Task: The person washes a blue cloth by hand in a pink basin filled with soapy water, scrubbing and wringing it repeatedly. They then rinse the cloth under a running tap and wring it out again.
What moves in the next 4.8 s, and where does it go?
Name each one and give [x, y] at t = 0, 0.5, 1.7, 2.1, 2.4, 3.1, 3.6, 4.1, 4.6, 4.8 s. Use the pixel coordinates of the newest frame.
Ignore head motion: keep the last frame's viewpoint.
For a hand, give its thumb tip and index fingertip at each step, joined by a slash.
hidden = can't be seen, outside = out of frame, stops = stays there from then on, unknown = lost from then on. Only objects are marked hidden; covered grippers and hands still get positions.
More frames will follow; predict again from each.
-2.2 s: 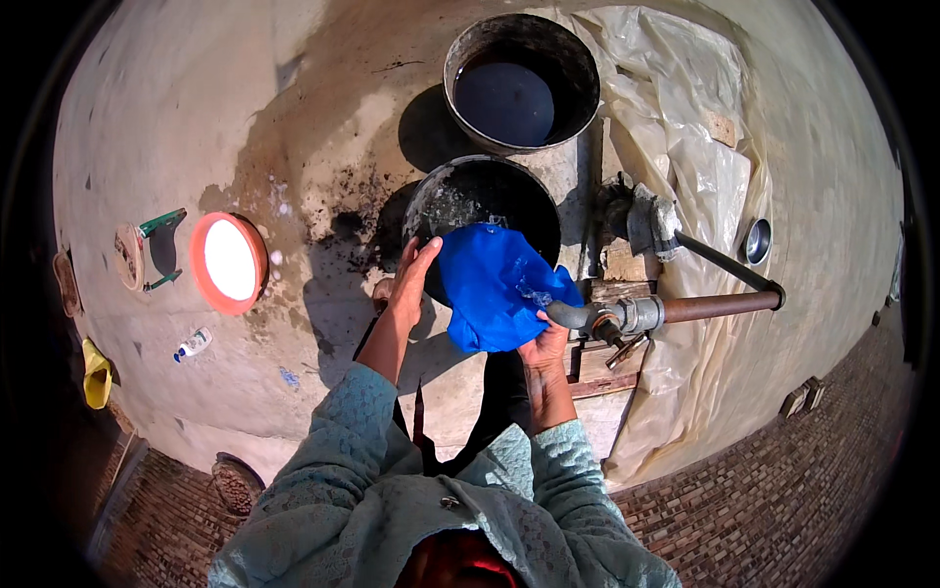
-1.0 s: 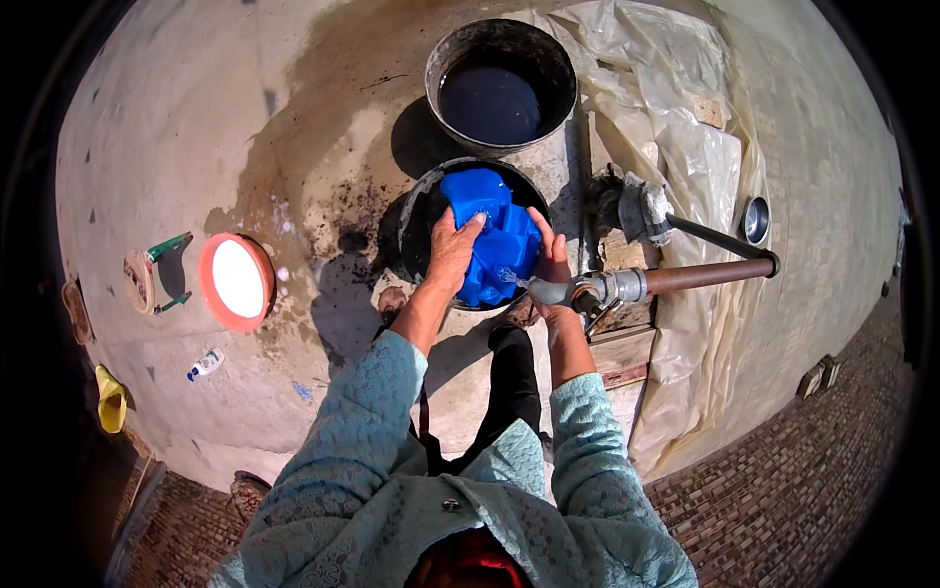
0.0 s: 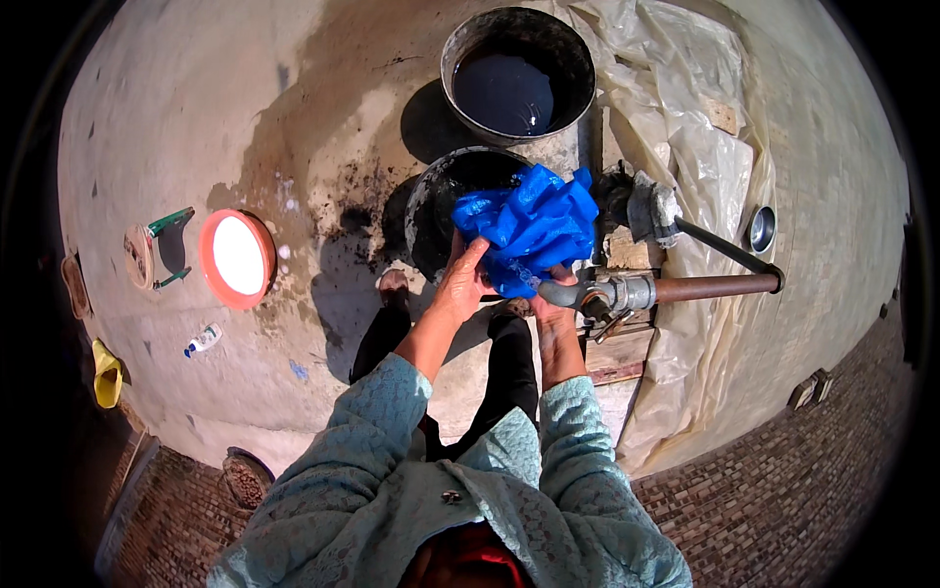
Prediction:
blue cloth: [529, 228] [534, 251] [525, 254] [514, 231] [509, 234] [506, 258] [518, 238] [509, 243] [500, 247] [491, 240]
left hand: [483, 235]/[475, 218] [502, 254]/[505, 232] [509, 271]/[506, 251] [489, 230]/[483, 205] [487, 246]/[491, 225] [478, 235]/[465, 219] [497, 260]/[494, 212] [482, 221]/[487, 201] [450, 228]/[473, 217] [437, 224]/[456, 215]
right hand: [549, 255]/[538, 237] [569, 275]/[544, 256] [543, 259]/[531, 248] [569, 239]/[540, 217] [558, 239]/[561, 208] [527, 269]/[544, 260] [521, 277]/[544, 243] [555, 242]/[540, 232] [561, 251]/[532, 229] [558, 251]/[539, 234]

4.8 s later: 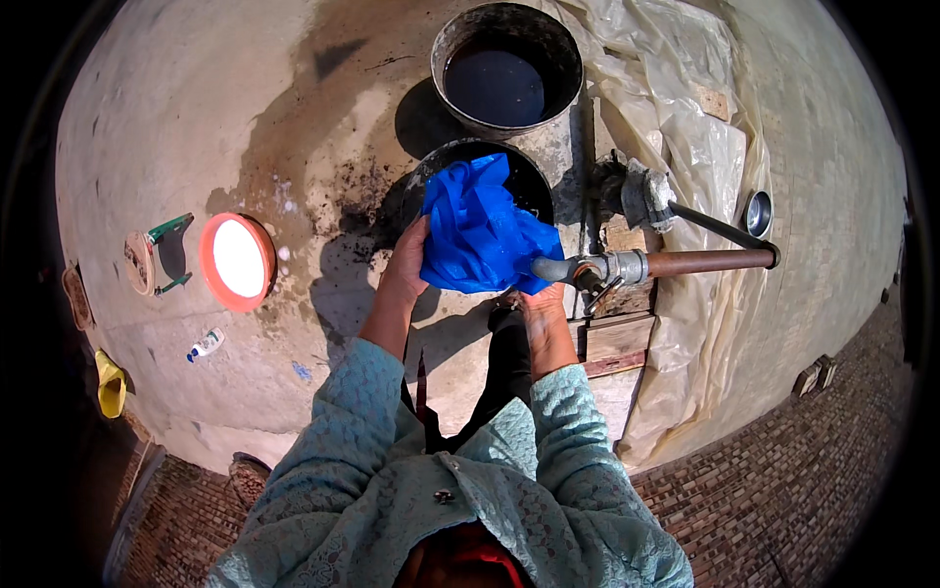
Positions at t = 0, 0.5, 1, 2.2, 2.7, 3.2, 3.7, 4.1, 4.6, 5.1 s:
blue cloth: [485, 228] [473, 222] [506, 215] [490, 213] [485, 230] [501, 245] [480, 219] [487, 225] [488, 218] [486, 213]
left hand: [431, 213]/[450, 206] [448, 223]/[453, 211] [475, 229]/[481, 201] [441, 204]/[460, 197] [476, 229]/[478, 214] [480, 219]/[489, 208] [455, 203]/[476, 201] [446, 214]/[456, 210] [436, 198]/[460, 195] [472, 214]/[476, 207]
right hand: [552, 237]/[532, 221] [502, 272]/[522, 230] [543, 235]/[539, 215] [549, 232]/[534, 205] [491, 283]/[515, 240] [526, 243]/[523, 225] [498, 251]/[504, 231] [544, 258]/[551, 214] [542, 228]/[554, 221] [531, 231]/[544, 212]

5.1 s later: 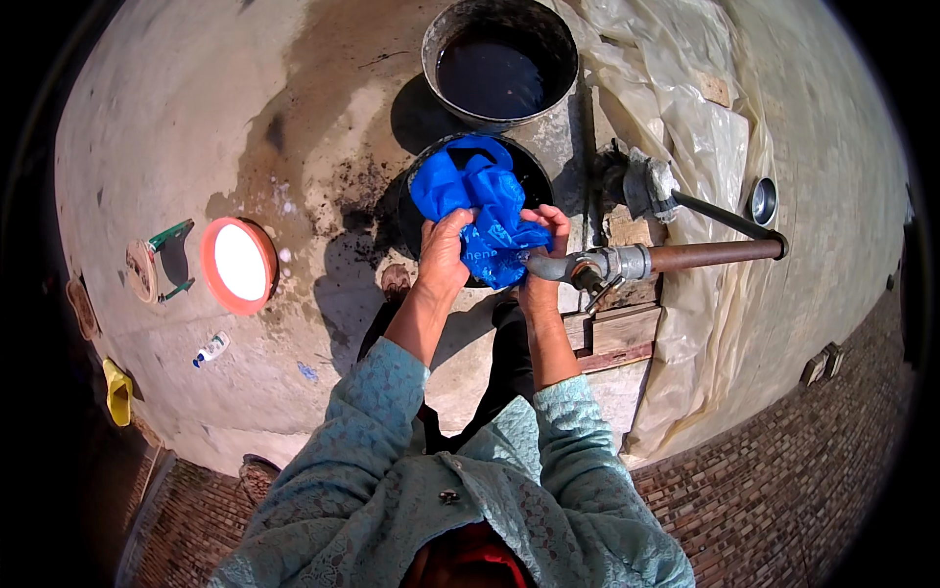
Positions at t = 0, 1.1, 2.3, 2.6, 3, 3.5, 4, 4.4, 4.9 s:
blue cloth: [483, 209] [485, 209] [502, 221] [491, 223] [491, 232] [511, 216] [514, 228] [488, 246] [518, 239]
left hand: [469, 210]/[473, 202] [471, 200]/[482, 191] [463, 203]/[481, 195] [475, 202]/[492, 204] [491, 234]/[485, 232] [497, 204]/[500, 204] [500, 215]/[508, 200] [453, 204]/[487, 205] [525, 237]/[506, 237]
right hand: [530, 226]/[543, 205] [489, 239]/[515, 226] [567, 220]/[546, 199] [509, 264]/[548, 201] [527, 228]/[523, 227] [548, 231]/[563, 197] [541, 221]/[551, 206] [492, 268]/[508, 232] [561, 231]/[529, 217]

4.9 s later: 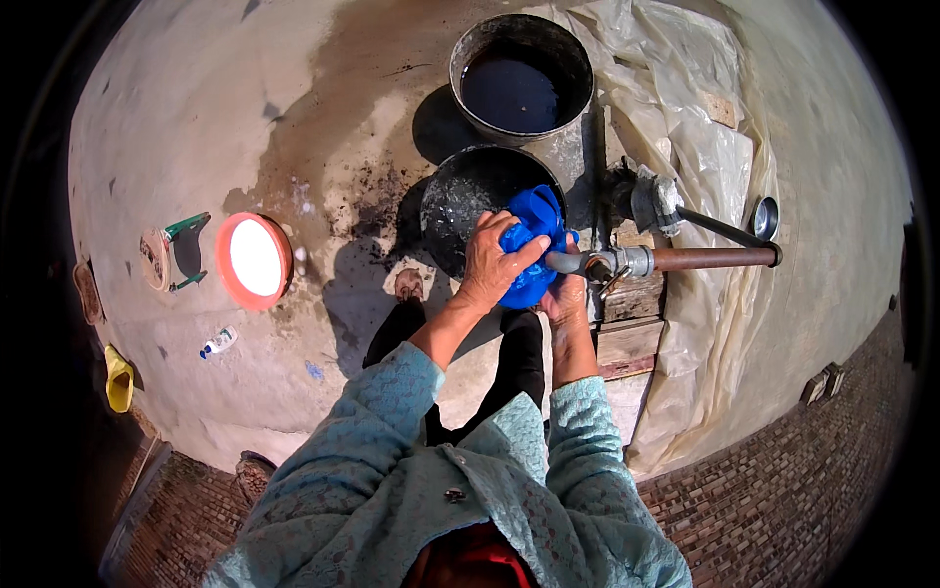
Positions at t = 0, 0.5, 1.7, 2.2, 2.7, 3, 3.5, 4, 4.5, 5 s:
blue cloth: [533, 243] [515, 244] [524, 240] [533, 236] [531, 243] [503, 218] [534, 238] [488, 210] [506, 239] [523, 215]
left hand: [540, 239]/[523, 239] [484, 220]/[502, 222] [515, 228]/[514, 220] [534, 231]/[530, 225] [531, 231]/[533, 233] [500, 203]/[503, 205] [497, 235]/[497, 228] [481, 217]/[485, 203] [474, 204]/[496, 209] [503, 205]/[508, 212]
right hand: [572, 237]/[542, 224] [537, 255]/[543, 217] [550, 219]/[549, 215] [555, 226]/[557, 223] [555, 219]/[552, 216] [512, 238]/[524, 229] [621, 219]/[600, 214] [494, 274]/[545, 217] [540, 229]/[519, 215] [500, 274]/[539, 231]

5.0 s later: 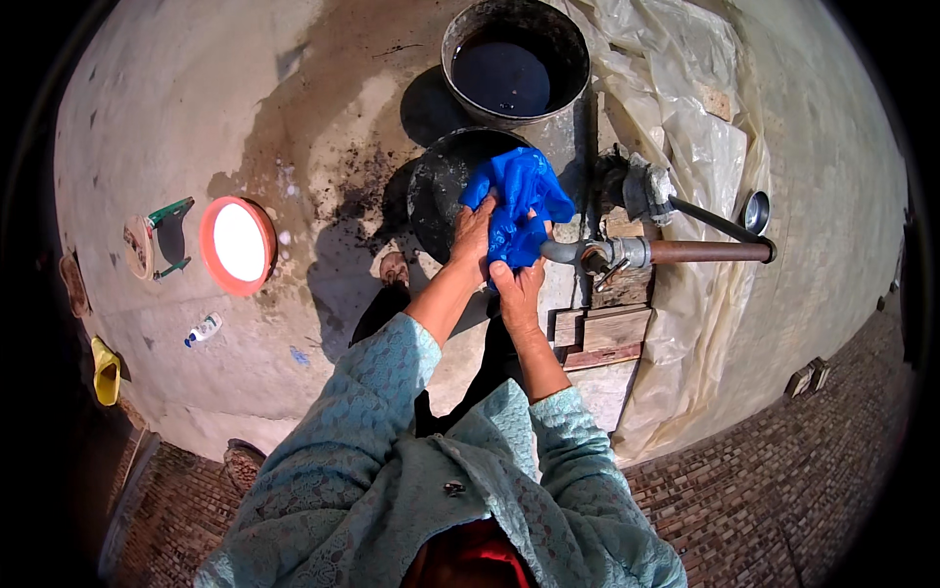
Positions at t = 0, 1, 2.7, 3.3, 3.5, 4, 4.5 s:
blue cloth: [519, 201] [517, 207] [533, 257] [521, 247] [513, 254] [532, 225] [510, 262]
left hand: [498, 190]/[502, 197] [519, 198]/[509, 183] [521, 243]/[514, 233] [507, 214]/[499, 203] [506, 218]/[514, 214] [519, 192]/[502, 179] [521, 216]/[535, 219]
right hand: [493, 262]/[534, 218] [519, 229]/[523, 218] [562, 215]/[551, 200] [528, 231]/[534, 231] [522, 228]/[539, 221] [535, 238]/[536, 216] [524, 233]/[527, 217]

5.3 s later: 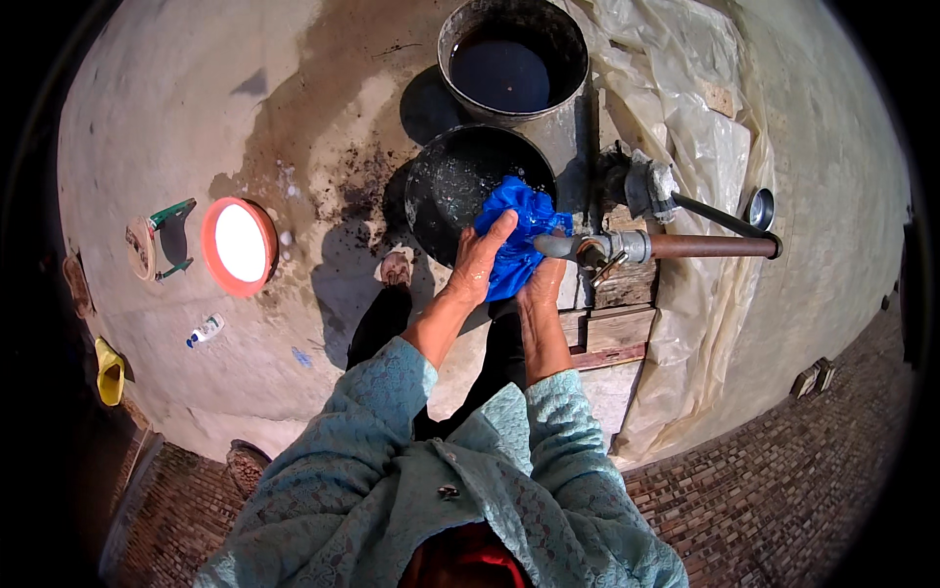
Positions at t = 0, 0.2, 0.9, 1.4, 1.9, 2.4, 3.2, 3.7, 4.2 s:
blue cloth: [520, 235] [520, 222] [502, 216] [466, 226] [427, 259] [382, 272] [459, 275] [546, 219] [541, 221]
left hand: [505, 215]/[520, 213] [491, 182]/[519, 197] [490, 204]/[493, 192] [455, 233]/[449, 220] [399, 274]/[405, 255] [352, 289]/[366, 266] [426, 288]/[436, 259] [475, 258]/[473, 228] [285, 383]/[286, 371]
right hand: [558, 224]/[537, 214] [543, 220]/[544, 193] [498, 214]/[513, 212] [522, 253]/[548, 235] [506, 266]/[519, 266] [526, 256]/[532, 254] [518, 313]/[487, 281] [568, 230]/[550, 216] [572, 231]/[558, 228]

